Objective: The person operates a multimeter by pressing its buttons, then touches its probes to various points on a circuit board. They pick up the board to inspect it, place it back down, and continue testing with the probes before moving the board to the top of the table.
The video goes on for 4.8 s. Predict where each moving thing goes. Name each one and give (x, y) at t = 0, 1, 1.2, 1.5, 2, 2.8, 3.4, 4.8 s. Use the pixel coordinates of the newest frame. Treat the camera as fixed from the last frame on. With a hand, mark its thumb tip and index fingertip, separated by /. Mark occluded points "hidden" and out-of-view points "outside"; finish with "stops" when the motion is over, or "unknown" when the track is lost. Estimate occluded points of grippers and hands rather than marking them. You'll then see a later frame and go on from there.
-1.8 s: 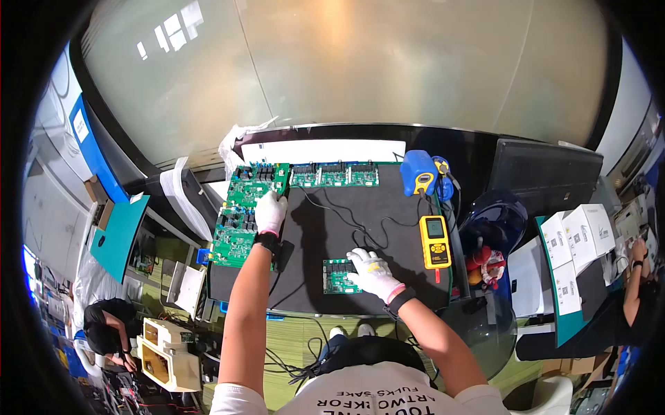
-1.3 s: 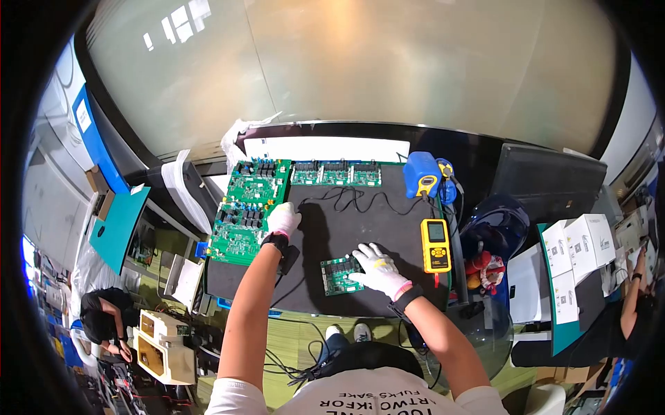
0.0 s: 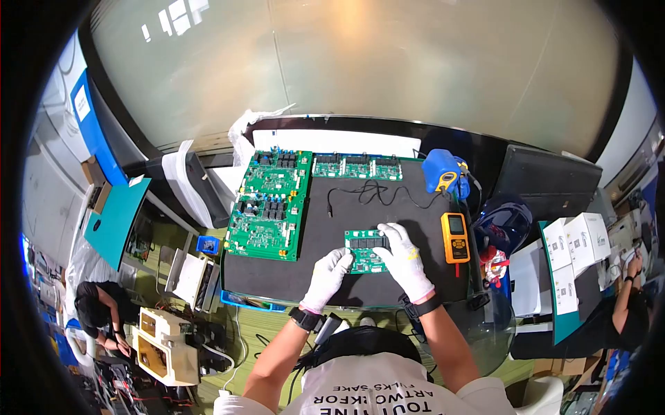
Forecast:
small green circuit board: (368, 251) (380, 243) (392, 230) (388, 227) (376, 223) (372, 230) (373, 235) (315, 231)
black probe cable: (369, 193) (369, 193) (369, 193) (369, 193) (369, 193) (369, 193) (369, 193) (398, 197)
left hand: (350, 257)/(352, 252) (337, 209)/(337, 219) (344, 219)/(356, 222) (354, 231)/(366, 228) (339, 224)/(357, 232) (339, 239)/(350, 233) (340, 234)/(359, 237) (299, 233)/(300, 238)
right hand: (377, 251)/(382, 225) (395, 254)/(397, 231) (405, 244)/(406, 224) (401, 243)/(408, 219) (406, 239)/(397, 219) (402, 243)/(394, 228) (394, 257)/(393, 233) (354, 211)/(354, 212)

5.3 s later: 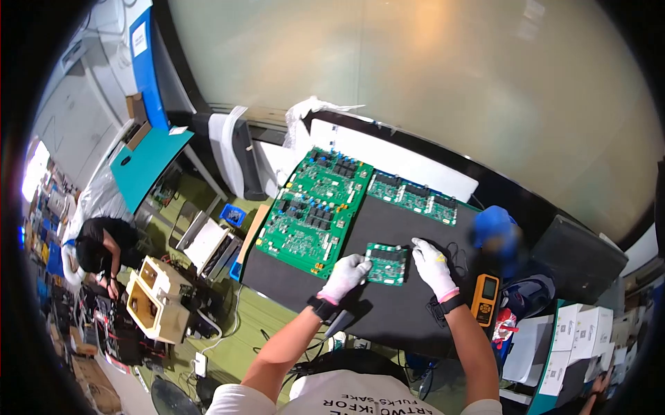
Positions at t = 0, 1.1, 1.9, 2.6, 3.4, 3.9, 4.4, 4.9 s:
small green circuit board: (386, 264) (367, 246) (373, 218) stops
small green circuit board: (384, 188) (384, 188) (384, 188) (384, 188) (385, 186) (382, 185) (396, 188) (397, 297)
left hand: (371, 263)/(369, 267) (334, 265)/(338, 243) (363, 304)/(367, 279) (363, 304)/(368, 279) (364, 303)/(369, 279) (365, 301)/(369, 279) (363, 301)/(369, 278) (369, 294)/(373, 274)
right hand: (417, 252)/(417, 240) (386, 243)/(379, 234) (389, 214)/(386, 206) (387, 211)/(391, 206) (398, 184)/(400, 174) (388, 175)/(389, 175) (399, 187)/(404, 179) (399, 281)/(403, 279)

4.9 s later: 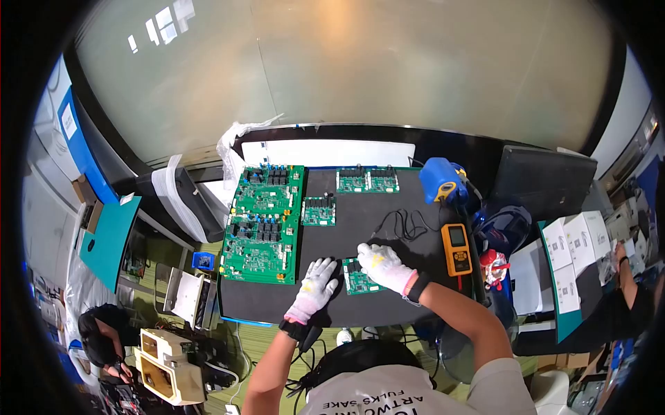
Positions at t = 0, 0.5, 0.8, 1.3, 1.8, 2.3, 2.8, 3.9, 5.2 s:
small green circuit board: (362, 275) (369, 281) (369, 281) (369, 281) (369, 281) (369, 281) (371, 282) (372, 283) hidden
black probe cable: (403, 224) (421, 224) (416, 218) (401, 214) (388, 218) (377, 226) (385, 227) (388, 224) (391, 226)
left hand: (338, 283)/(335, 263) (354, 277)/(352, 256) (355, 276)/(351, 256) (359, 279)/(360, 261) (366, 250)/(367, 249) (360, 260)/(362, 262) (360, 286)/(354, 260) (359, 287)/(354, 261) unknown
right hand: (362, 261)/(365, 257) (371, 224)/(383, 228) (371, 221)/(383, 226) (371, 222)/(372, 231) (369, 239)/(369, 243) (360, 250)/(358, 251) (359, 257)/(361, 256) (360, 260)/(364, 259) (362, 259)/(368, 259)

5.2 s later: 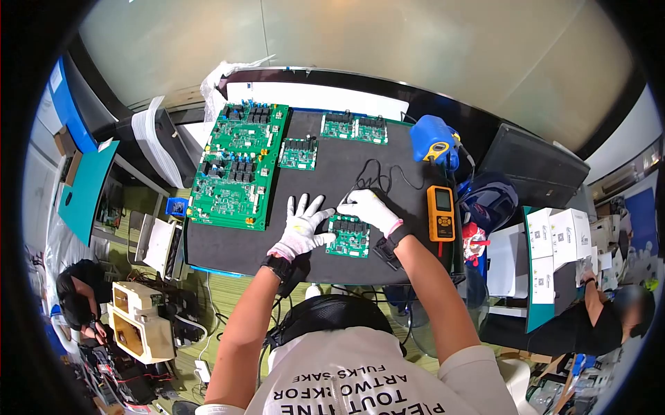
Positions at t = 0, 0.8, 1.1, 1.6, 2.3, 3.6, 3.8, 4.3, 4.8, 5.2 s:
right hand: (340, 209)/(346, 210) (340, 210)/(347, 211) (340, 211)/(347, 210) (339, 210)/(346, 210) (352, 212)/(355, 212) (355, 209)/(362, 213) stops

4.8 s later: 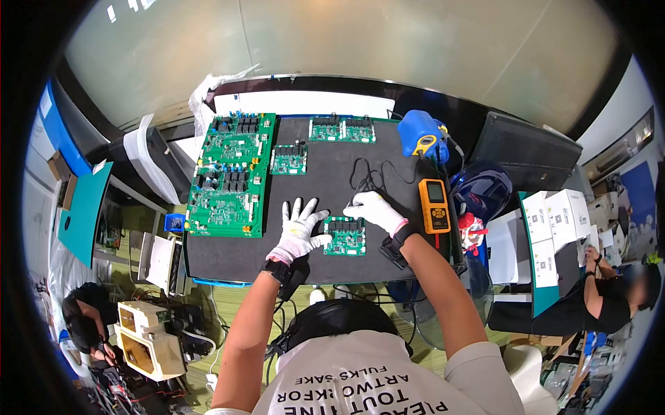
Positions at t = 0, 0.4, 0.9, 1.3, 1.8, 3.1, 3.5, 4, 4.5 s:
right hand: (347, 212)/(356, 214) (347, 212)/(356, 214) (347, 212)/(354, 214) (364, 206)/(368, 209) (362, 220)/(366, 219) stops

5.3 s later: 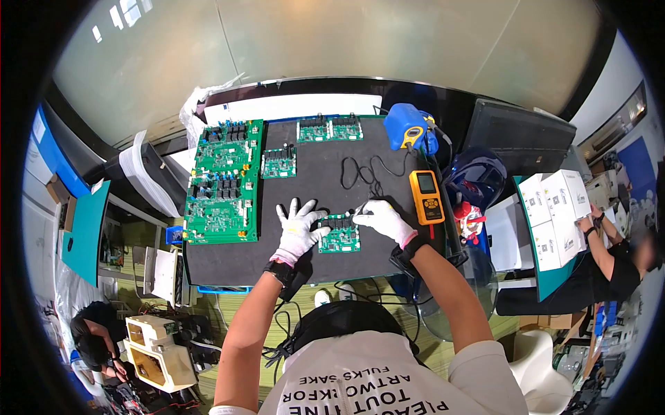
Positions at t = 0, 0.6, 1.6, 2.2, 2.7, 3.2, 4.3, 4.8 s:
small green circuit board: (339, 233) (340, 231) (337, 219) stops
left hand: (328, 234)/(323, 211) (329, 228)/(329, 215) (327, 217)/(328, 205) stops

